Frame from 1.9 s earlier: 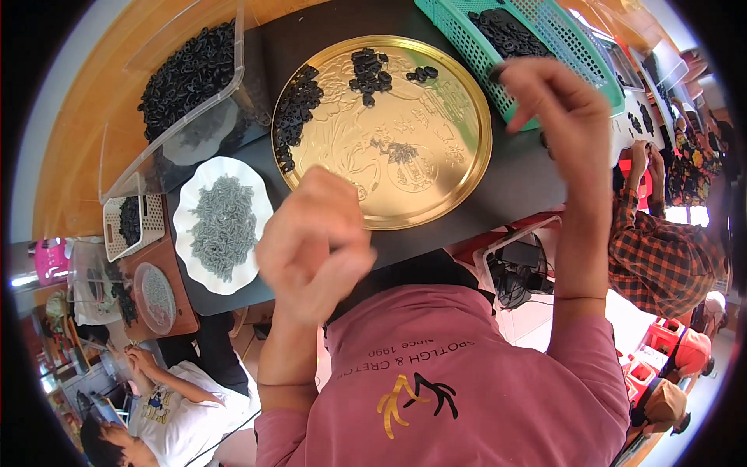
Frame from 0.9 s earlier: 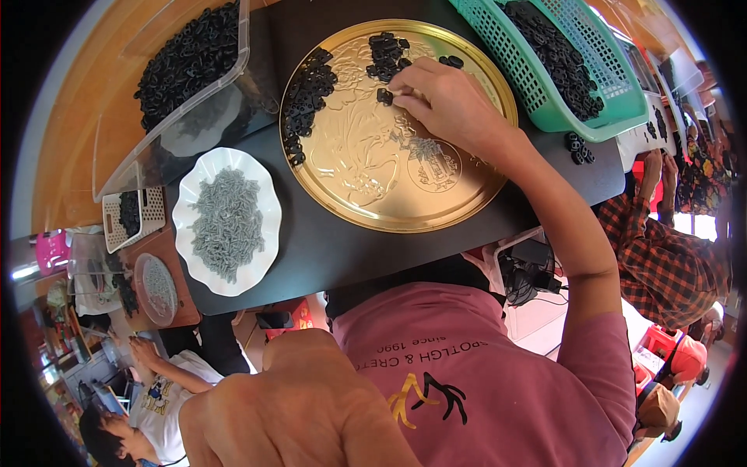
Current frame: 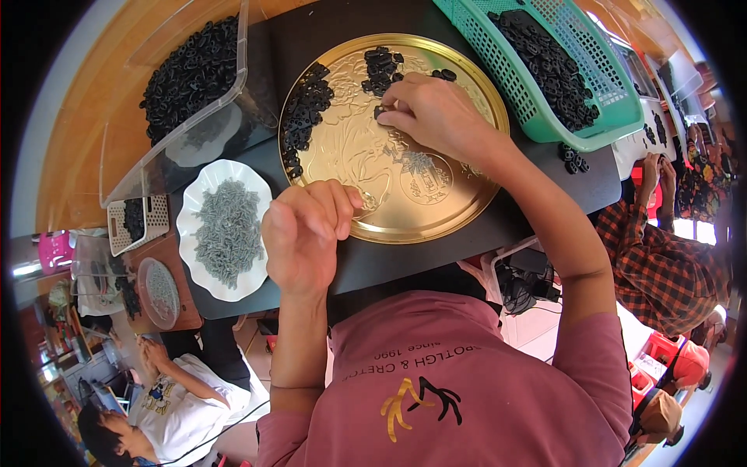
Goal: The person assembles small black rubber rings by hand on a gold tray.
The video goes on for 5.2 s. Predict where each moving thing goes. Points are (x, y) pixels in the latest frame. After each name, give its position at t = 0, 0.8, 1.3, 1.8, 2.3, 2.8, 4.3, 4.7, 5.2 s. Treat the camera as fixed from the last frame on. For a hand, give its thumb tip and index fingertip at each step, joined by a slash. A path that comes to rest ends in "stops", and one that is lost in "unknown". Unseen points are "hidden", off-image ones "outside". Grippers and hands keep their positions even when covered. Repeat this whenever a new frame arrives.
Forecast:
small black ring insert: (386, 110) (382, 146) (399, 226) (386, 238) (359, 219) (354, 210) (374, 182) (394, 185) (389, 185)
left hand: (260, 208)/(319, 239) (376, 156)/(374, 141) (386, 230)/(384, 216) (380, 248)/(385, 225) (351, 225)/(355, 209) (347, 216)/(348, 201) (367, 187)/(368, 175) (384, 188)/(388, 181) (380, 189)/(386, 183)
right hand: (392, 113)/(398, 107) (391, 145)/(393, 150) (408, 239)/(412, 227) (405, 250)/(400, 235) (398, 153)/(403, 147) (383, 145)/(393, 139) (402, 164)/(393, 156) (402, 169)/(400, 170) (396, 176)/(403, 171)

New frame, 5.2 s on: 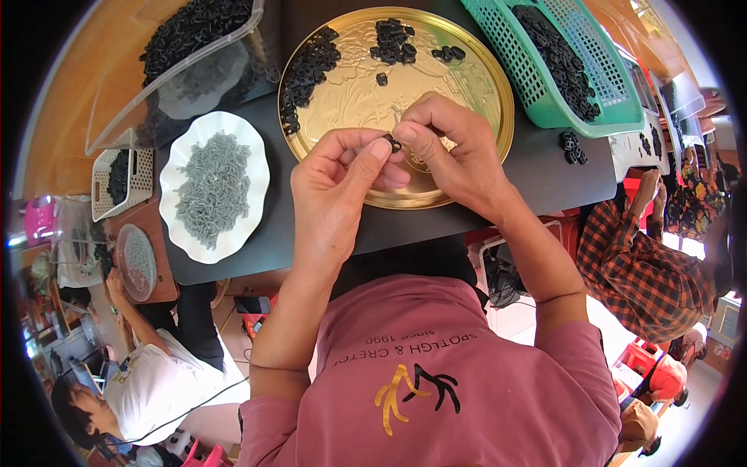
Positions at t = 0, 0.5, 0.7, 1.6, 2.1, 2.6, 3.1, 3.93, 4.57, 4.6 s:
black oval ring housing: hidden hidden hidden hidden hidden hidden (451, 55) (409, 106) (413, 118) (413, 118)
left hand: (382, 145)/(388, 141) (385, 142)/(387, 141) (383, 129)/(386, 129) (392, 150)/(391, 145) (392, 149)/(391, 146) (389, 147)/(388, 144) (378, 138)/(379, 135) (388, 153)/(387, 137) stops
right hand: (399, 135)/(406, 132) (392, 136)/(402, 135) (395, 125)/(401, 124) (406, 143)/(416, 139) (407, 145)/(414, 143) (404, 138)/(407, 137) (464, 62)/(459, 52) (427, 112)/(411, 100) (428, 129)/(417, 106) (430, 129)/(418, 106)

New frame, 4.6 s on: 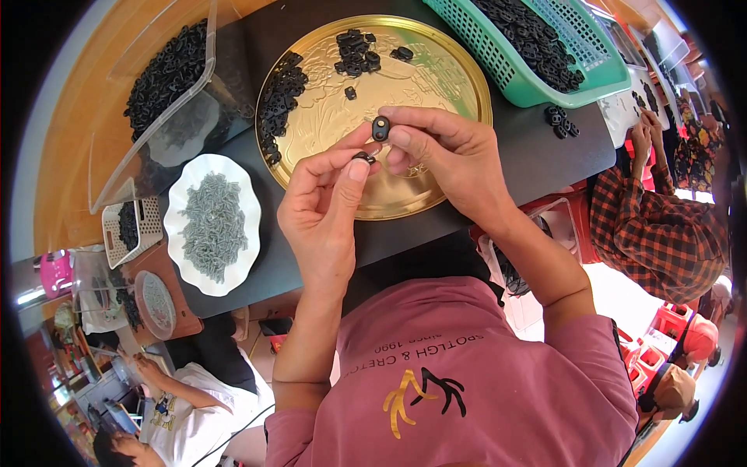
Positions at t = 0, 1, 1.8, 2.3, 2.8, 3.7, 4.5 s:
small black ring insert: (363, 158) (342, 147) (366, 143) (363, 145) (360, 142) (367, 178) (368, 172)
black oval ring housing: (381, 128) (370, 134) (378, 127) (366, 135) (362, 132) (365, 166) (365, 163)
left hand: (360, 166)/(356, 150) (334, 153)/(338, 142) (358, 147)/(359, 141) (352, 148)/(357, 145) (354, 149)/(358, 142) (384, 186)/(366, 155) (384, 185)/(359, 146)
right hand: (399, 136)/(385, 114) (382, 139)/(381, 128) (393, 132)/(393, 128) (382, 142)/(373, 125) (377, 139)/(371, 129) (374, 151)/(384, 170) (385, 146)/(387, 160)

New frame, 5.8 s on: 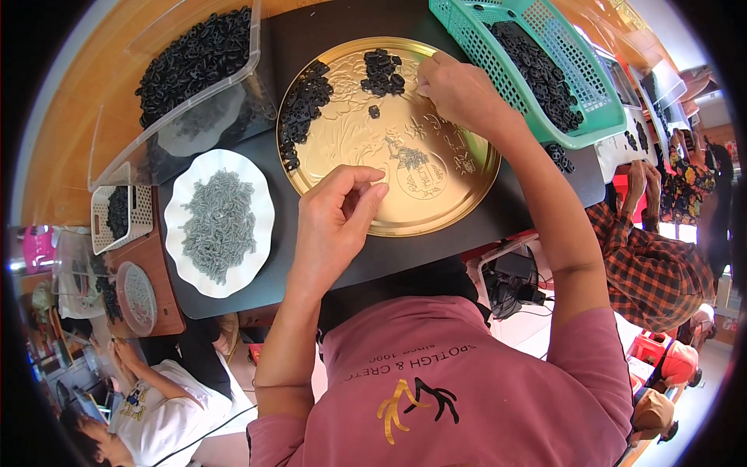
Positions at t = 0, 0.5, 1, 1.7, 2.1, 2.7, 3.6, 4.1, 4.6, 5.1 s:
small black ring insert: hidden (394, 145) (389, 197) (404, 217) (380, 209) (365, 203) (347, 191) (354, 182) (376, 178) (378, 179)
left hand: (381, 190)/(377, 182) (380, 176)/(379, 170) (381, 204)/(378, 196) (397, 222)/(394, 205) (374, 215)/(376, 203) (359, 210)/(359, 198) (338, 194)/(340, 183) (358, 186)/(352, 170) (374, 182)/(371, 172) (379, 184)/(374, 173)
right hand: (428, 84)/(432, 80) (401, 134)/(394, 124) (403, 204)/(400, 191) (421, 219)/(415, 193) (420, 158)/(419, 150) (402, 145)/(402, 141) (378, 149)/(379, 140) (381, 148)/(377, 142) (389, 163)/(386, 166) (395, 165)/(397, 166)

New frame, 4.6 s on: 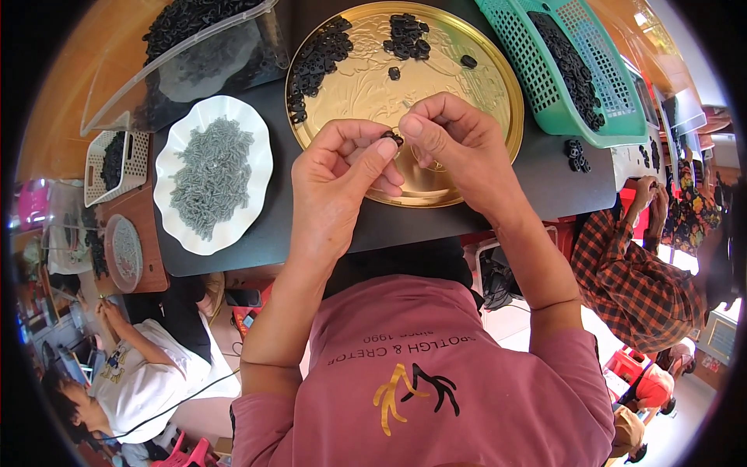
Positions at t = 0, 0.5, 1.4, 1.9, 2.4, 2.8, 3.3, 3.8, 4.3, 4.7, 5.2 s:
small black ring insert: (392, 138) (394, 139) (401, 143) (412, 135) (410, 138) (411, 143) (411, 150) (401, 132) (399, 129) (397, 137) (393, 134)
black oval ring housing: (468, 62) (468, 62) (468, 62) (468, 62) (468, 62) (468, 62) (468, 62) (468, 62) (432, 81) (420, 111) (422, 116)
left hand: (388, 144)/(386, 133) (393, 146)/(389, 134) (397, 148)/(396, 138) (408, 138)/(408, 129) (408, 143)/(406, 131) (409, 148)/(405, 140) (411, 156)/(405, 149) (398, 138)/(394, 131) (395, 134)/(392, 125) (391, 143)/(387, 129) (385, 139)/(383, 127)
right hand: (408, 125)/(403, 128) (414, 128)/(414, 131) (409, 135)/(417, 135) (423, 128)/(424, 133) (434, 135)/(431, 137) (426, 143)/(432, 141) (423, 152)/(429, 149) (469, 66)/(470, 59) (443, 86)/(432, 75) (437, 124)/(425, 103) (437, 127)/(427, 105)

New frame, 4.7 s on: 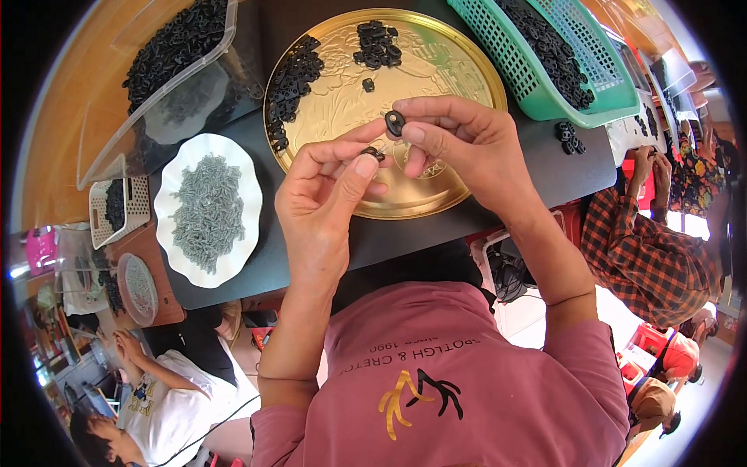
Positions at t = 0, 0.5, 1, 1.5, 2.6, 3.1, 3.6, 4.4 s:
small black ring insert: (373, 154) (369, 152) (377, 150) (376, 150) (377, 149) (377, 148) (381, 164) (372, 183)
black oval ring housing: (394, 123) (399, 127) (399, 134) (393, 137) (380, 141) (376, 139) (380, 154) (371, 174)
left hand: (368, 161)/(363, 148) (361, 158)/(358, 146) (371, 154)/(369, 146) (372, 155)/(370, 146) (371, 154)/(367, 148) (368, 154)/(366, 147) (385, 174)/(373, 145) (392, 191)/(375, 161)
right hand: (411, 134)/(399, 114) (412, 137)/(401, 115) (416, 145)/(402, 121) (411, 143)/(398, 121) (402, 148)/(389, 128) (399, 148)/(387, 129) (406, 152)/(392, 131) (389, 163)/(388, 181)

